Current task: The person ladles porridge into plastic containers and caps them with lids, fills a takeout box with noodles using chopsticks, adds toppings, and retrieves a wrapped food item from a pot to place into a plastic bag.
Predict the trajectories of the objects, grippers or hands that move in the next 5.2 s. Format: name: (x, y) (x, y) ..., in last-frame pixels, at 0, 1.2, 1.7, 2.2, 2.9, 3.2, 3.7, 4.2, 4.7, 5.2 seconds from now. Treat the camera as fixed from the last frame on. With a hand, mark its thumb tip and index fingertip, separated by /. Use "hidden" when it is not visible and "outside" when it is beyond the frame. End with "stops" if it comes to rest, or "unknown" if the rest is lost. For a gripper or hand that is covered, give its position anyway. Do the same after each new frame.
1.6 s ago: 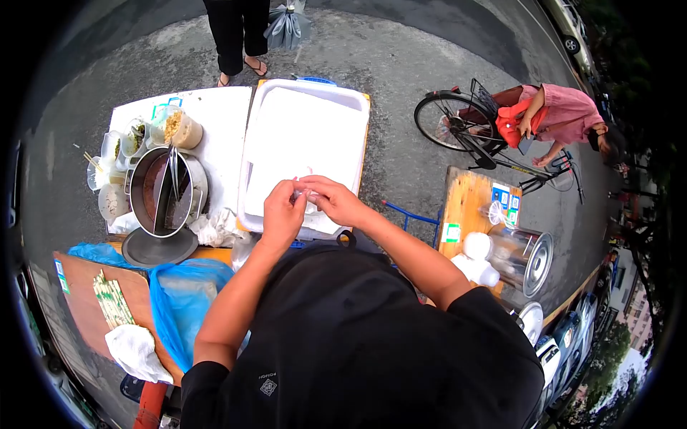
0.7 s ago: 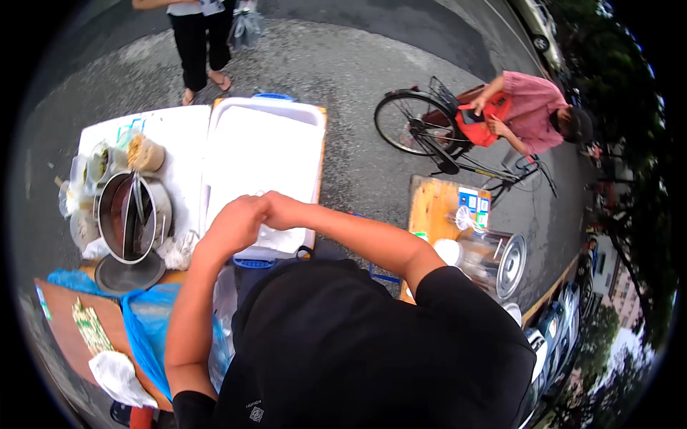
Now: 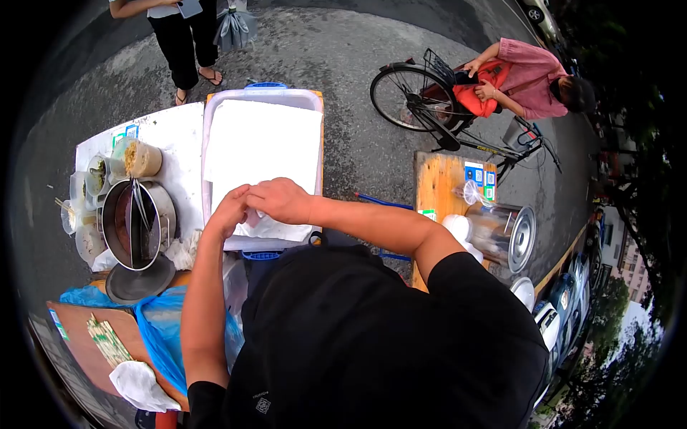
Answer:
white takeout box in a red-printed plastic bag: (263, 223) (251, 227) (213, 175) (210, 141) (211, 149) (224, 150) (218, 169) (162, 147) hidden hidden
small clear plastic bag: hidden hidden hidden hidden hidden hidden hidden hidden (273, 338) (380, 319)
left hand: (252, 191)/(259, 196) (248, 198)/(245, 189) (237, 147)/(239, 131) (224, 108)/(222, 102) (249, 263)/(249, 258) (260, 295)/(258, 290) (280, 314)/(279, 310) (283, 366)/(283, 361) (272, 358)/(259, 348) (375, 311)/(375, 310)
right hand: (260, 207)/(255, 202) (262, 194)/(258, 191) (239, 147)/(236, 128) (244, 114)/(251, 104) (232, 111)/(241, 101) (234, 113)/(242, 102) (236, 132)/(245, 122) (258, 330)/(257, 327) (282, 329)/(284, 321) (402, 306)/(404, 306)

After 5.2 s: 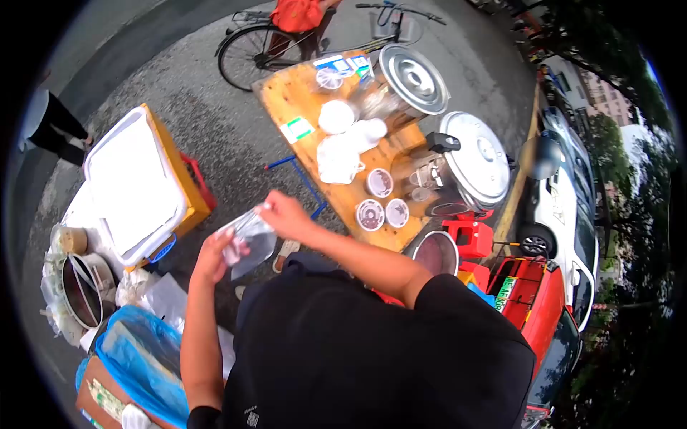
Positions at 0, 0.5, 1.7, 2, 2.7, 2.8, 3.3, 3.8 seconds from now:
small clear plastic bag: (247, 240) (320, 146) (370, 41) (371, 43) (327, 12) (312, 14) (271, 27) (287, 22)
round steel stockpot lid: (413, 78) (413, 78) (416, 76) (413, 80) (358, 18) (338, 16) (293, 24) (315, 22)
leaf-wrapped rice dumpling: hidden hidden hidden hidden hidden hidden (390, 89) (410, 76)
left hand: (231, 232)/(240, 234) (314, 151)/(313, 142) (412, 76)/(414, 69) (415, 82)/(420, 75) (359, 15)/(364, 13) (341, 16)/(343, 13) (297, 23)/(298, 20) (315, 22)/(318, 18)
right hand: (258, 209)/(269, 210) (347, 144)/(365, 134) (374, 101)/(372, 108) (380, 110)/(379, 115) (408, 74)/(409, 77) (396, 81)/(399, 84) (381, 97)/(389, 97) (411, 66)/(417, 81)

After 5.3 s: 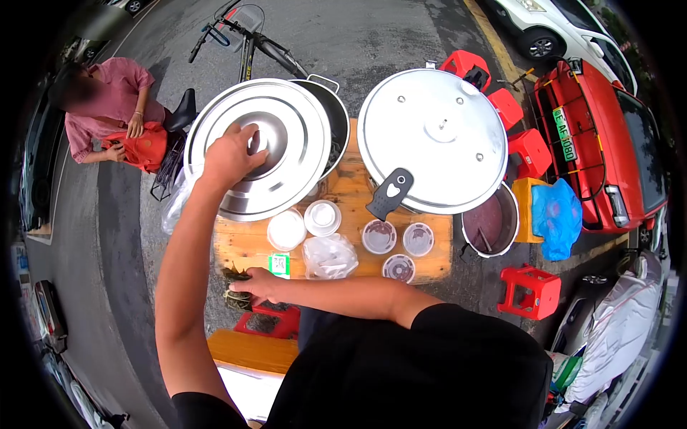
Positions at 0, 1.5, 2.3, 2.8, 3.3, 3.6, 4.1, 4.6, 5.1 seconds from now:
small clear plastic bag: (176, 208) (260, 404) (272, 408) (262, 401) (255, 413) (251, 408) (246, 411) (251, 425) (243, 428)
round steel stockpot lid: (258, 148) (275, 145) stops
leaf-wrapped rice dumpling: (237, 290) (231, 393) (260, 407) (251, 416) (251, 416) (250, 409) (248, 413) (250, 424) hidden
left hand: (263, 153)/(255, 129) (238, 407)/(245, 399) (250, 414)/(256, 405) (273, 406)/(273, 404) (268, 420)/(265, 421) (247, 419)/(234, 418) (244, 423)/(243, 421) (239, 425)/(238, 424) (235, 425)/(232, 421)
right hand: (232, 286)/(239, 283) (228, 392)/(226, 381) (262, 410)/(253, 401) (249, 417)/(230, 416) (236, 404)/(225, 403) (249, 389)/(240, 391) (238, 395)/(234, 395) (248, 422)/(247, 420) outside/(239, 428)

